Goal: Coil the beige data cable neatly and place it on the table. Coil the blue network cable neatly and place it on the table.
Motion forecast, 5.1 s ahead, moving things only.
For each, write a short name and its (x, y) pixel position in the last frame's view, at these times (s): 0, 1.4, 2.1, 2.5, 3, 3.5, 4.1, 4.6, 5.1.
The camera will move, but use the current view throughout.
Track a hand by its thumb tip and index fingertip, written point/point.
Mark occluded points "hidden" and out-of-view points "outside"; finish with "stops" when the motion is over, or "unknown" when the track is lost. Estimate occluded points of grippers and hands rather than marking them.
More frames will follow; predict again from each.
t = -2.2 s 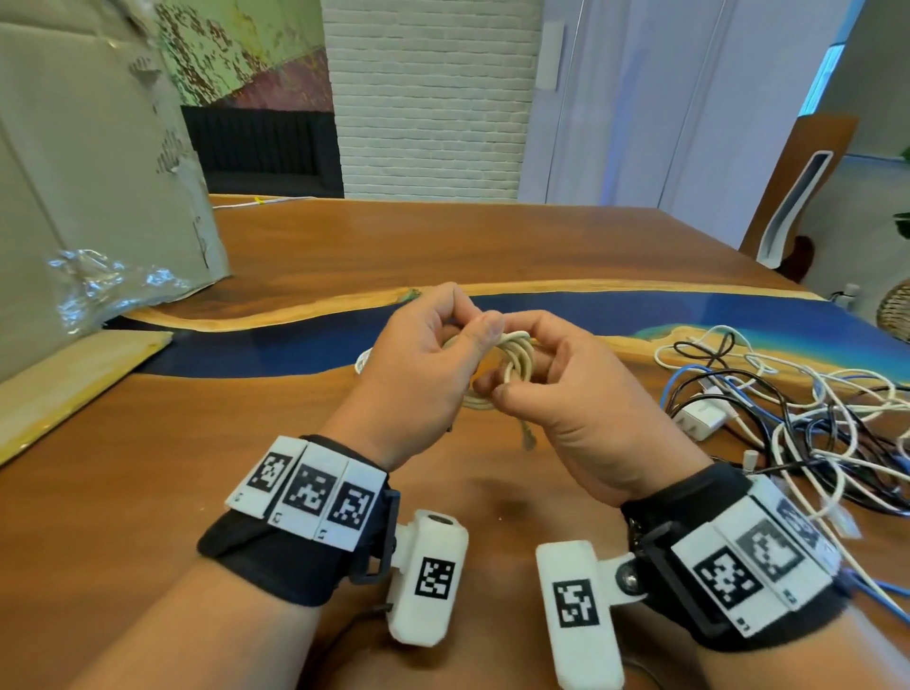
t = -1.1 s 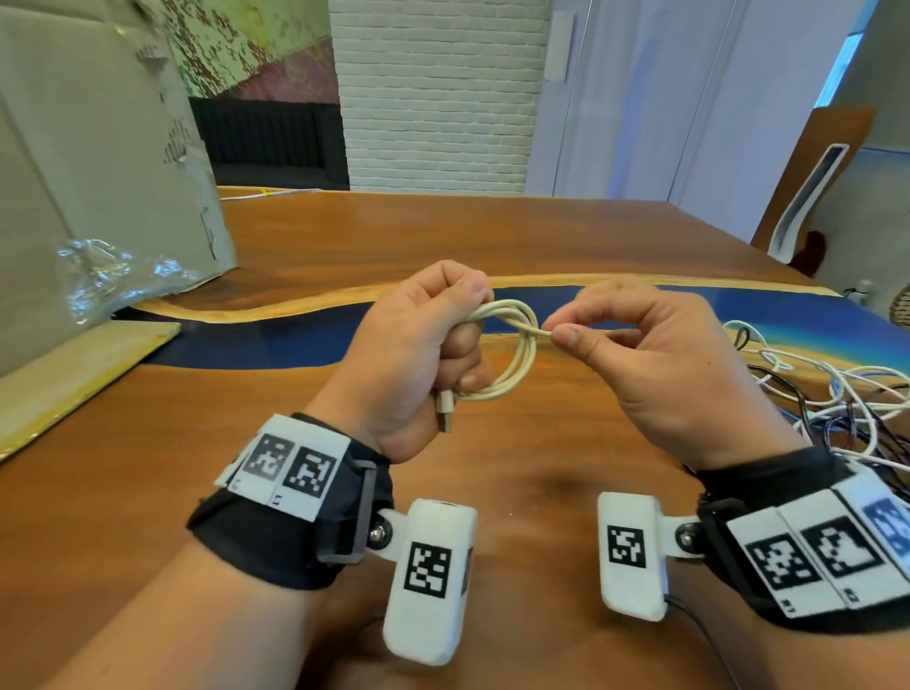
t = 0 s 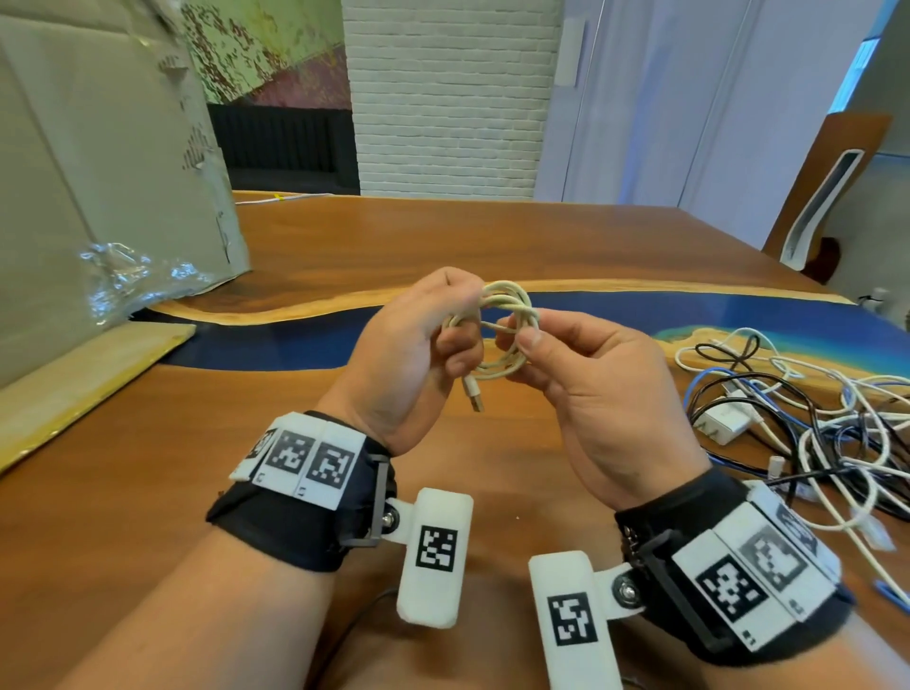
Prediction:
beige data cable: (498, 329) (492, 334) (455, 333) (428, 369) (454, 397) stops
blue network cable: (725, 381) (725, 381) (725, 381) (725, 381) (725, 381) (725, 381) outside outside hidden
left hand: (474, 278)/(482, 309) (459, 297)/(471, 323) (443, 311)/(449, 315) (418, 354)/(423, 363) (420, 364)/(431, 366) (486, 351)/(496, 363) (482, 343)/(474, 356) (672, 265)/(655, 108) (669, 266)/(683, 297)
right hand: (526, 333)/(513, 319) (525, 377)/(541, 367) (520, 373)/(515, 371) (545, 351)/(536, 359) (628, 330)/(622, 341) (797, 358)/(742, 338) (878, 188)/(874, 204) (726, 220)/(714, 225) (650, 281)/(672, 275)

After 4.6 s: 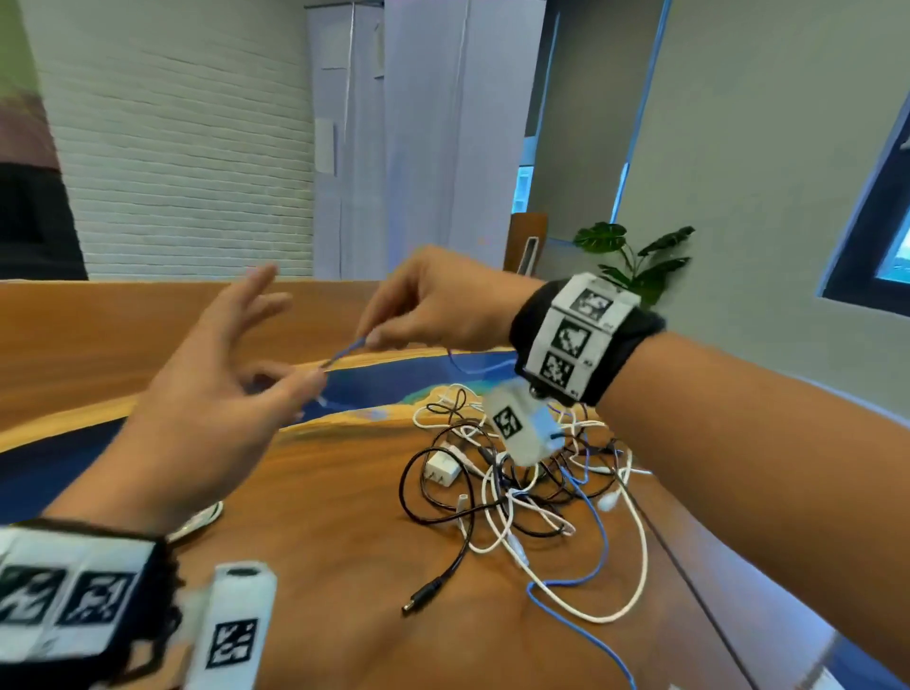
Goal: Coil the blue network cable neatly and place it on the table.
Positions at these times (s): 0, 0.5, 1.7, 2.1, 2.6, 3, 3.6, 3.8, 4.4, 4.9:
blue network cable: (348, 350) (310, 421) (290, 388) (342, 356) (346, 425) (243, 412) (283, 480) (287, 402) (219, 399) (216, 374)
tangle of black and white cables: (509, 484) (509, 484) (509, 484) (509, 484) (509, 484) (427, 541) (459, 495) (426, 453) stops
left hand: (329, 379)/(286, 276) (334, 377)/(352, 396) (190, 341)/(209, 347) (227, 330)/(248, 338) (373, 347)/(376, 337) (229, 325)/(260, 359) (275, 407)/(291, 451) (265, 346)/(298, 370) (174, 336)/(213, 356) (164, 335)/(204, 352)
right hand: (370, 338)/(365, 342) (326, 388)/(345, 380) (429, 380)/(434, 385) (525, 251)/(515, 266) (344, 358)/(310, 262) (318, 498)/(335, 311) (389, 511)/(368, 397) (389, 388)/(391, 328) (399, 279)/(402, 275) (453, 188)/(439, 227)

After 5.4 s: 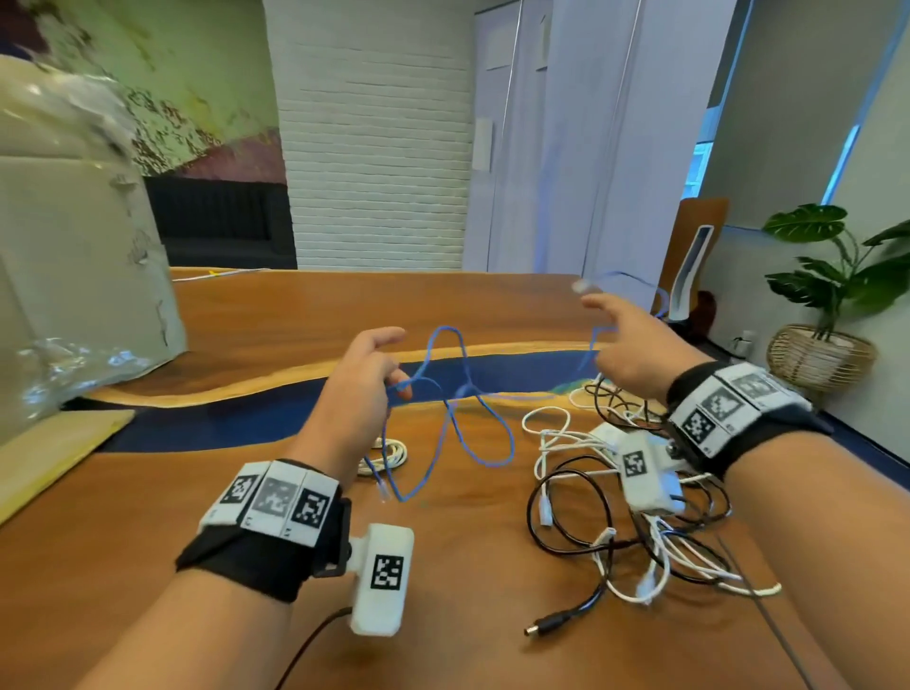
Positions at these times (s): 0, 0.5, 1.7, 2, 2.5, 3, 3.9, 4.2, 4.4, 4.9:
blue network cable: (452, 403) (424, 404) (404, 432) (436, 440) (438, 425) (382, 432) (382, 417) (389, 429) (425, 422) (421, 431)
left hand: (382, 366)/(413, 347) (408, 380)/(430, 374) (346, 358)/(367, 361) (434, 414)/(448, 451) (408, 383)/(450, 395) (364, 369)/(380, 369) (359, 367)/(387, 352) (382, 381)/(403, 373) (422, 407)/(441, 408) (413, 399)/(417, 438)
right hand: (606, 360)/(577, 307) (419, 382)/(403, 371) (402, 469)/(393, 496) (454, 413)/(459, 437) (463, 399)/(444, 410) (396, 480)/(391, 507) (420, 469)/(400, 485) (420, 479)/(417, 494) (452, 448)/(459, 478) (468, 424)/(465, 410)

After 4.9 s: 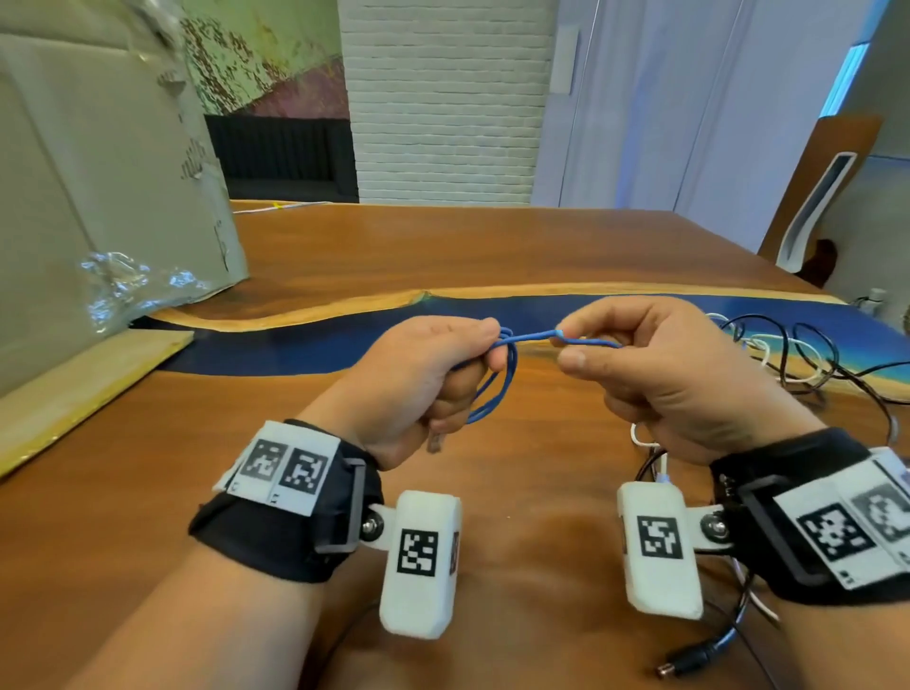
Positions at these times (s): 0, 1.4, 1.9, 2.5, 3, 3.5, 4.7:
blue network cable: (500, 367) (459, 358) (527, 393) (461, 347) (509, 429) (517, 376) (530, 369)
left hand: (490, 327)/(494, 375) (470, 303)/(483, 319) (518, 357)/(516, 401) (437, 280)/(462, 299) (525, 381)/(523, 430) (496, 318)/(497, 367) (505, 293)/(493, 357)
right hand: (568, 361)/(561, 344) (492, 402)/(497, 448) (566, 337)/(573, 351) (485, 437)/(491, 462) (513, 403)/(555, 418) (581, 348)/(551, 346) (553, 339)/(541, 335)

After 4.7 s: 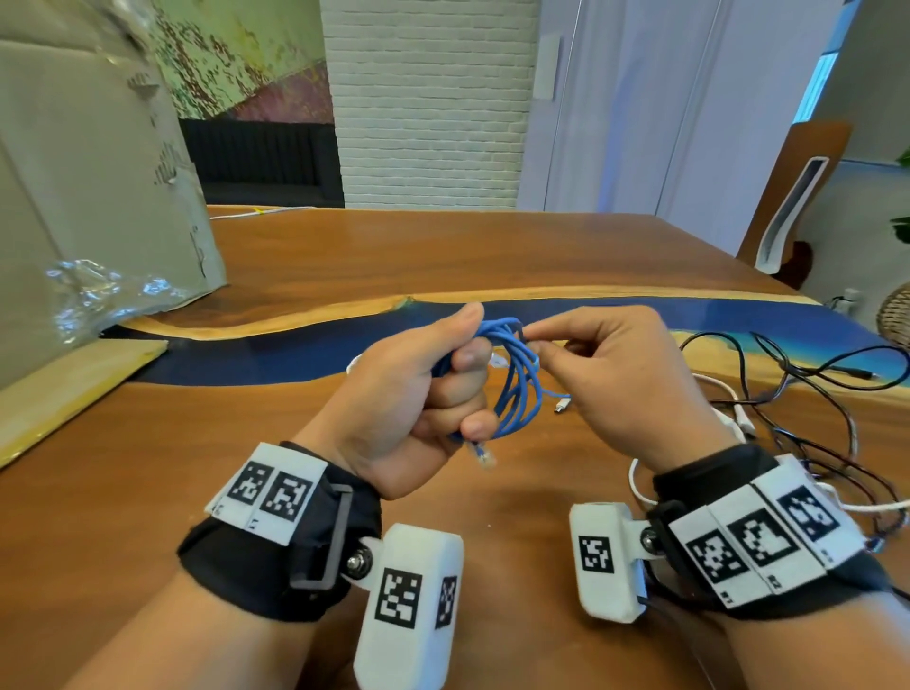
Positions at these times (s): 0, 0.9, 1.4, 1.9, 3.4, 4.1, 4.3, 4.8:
blue network cable: (506, 376) (478, 369) (490, 348) (481, 359) (477, 342) (479, 343) (488, 344) (491, 336)
left hand: (478, 299)/(466, 365) (465, 309)/(449, 369) (467, 305)/(458, 368) (454, 305)/(455, 365) (431, 284)/(454, 336) (440, 284)/(454, 342) (456, 287)/(458, 345) (462, 302)/(471, 351)
right hand: (530, 345)/(518, 341) (480, 363)/(483, 347) (487, 367)/(502, 322) (515, 352)/(511, 337) (489, 386)/(457, 377) (474, 367)/(491, 338) (479, 367)/(489, 340) (503, 349)/(509, 324)

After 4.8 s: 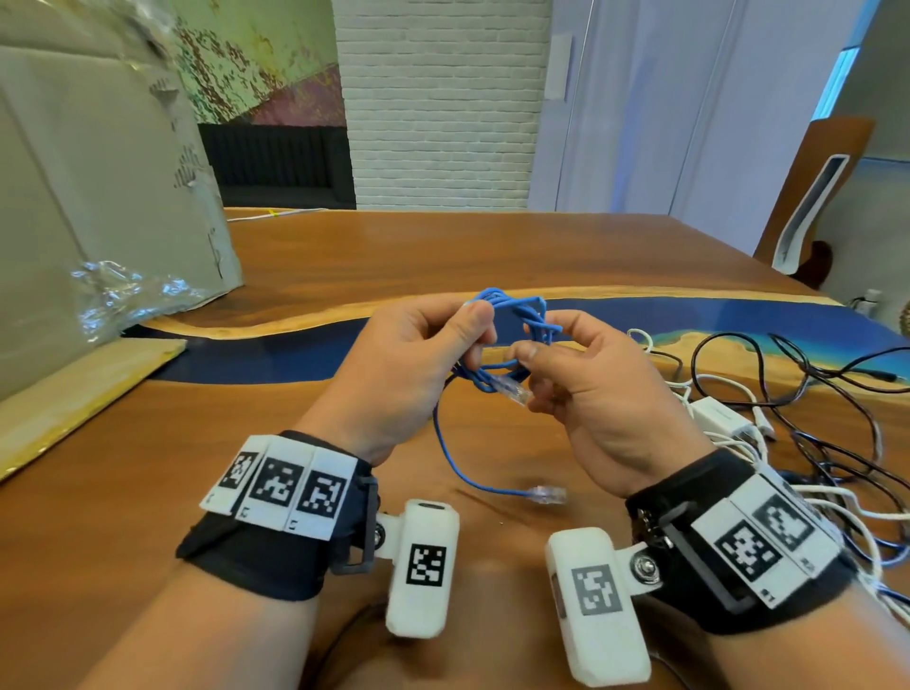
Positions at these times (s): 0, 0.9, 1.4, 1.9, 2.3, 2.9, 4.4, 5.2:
blue network cable: (506, 336) (515, 329) (456, 290) (478, 284) (479, 285) (499, 312) (521, 316) (510, 327)
left hand: (478, 302)/(487, 351) (490, 310)/(490, 350) (419, 269)/(440, 308) (431, 265)/(452, 296) (437, 275)/(463, 303) (476, 312)/(495, 342) (435, 341)/(445, 317) (456, 314)/(502, 311)
right hand: (518, 349)/(524, 324) (519, 347)/(545, 294) (570, 313)/(557, 311) (506, 345)/(504, 352) (505, 351)/(482, 317) (515, 340)/(498, 331) (539, 327)/(547, 289) (533, 341)/(524, 316)

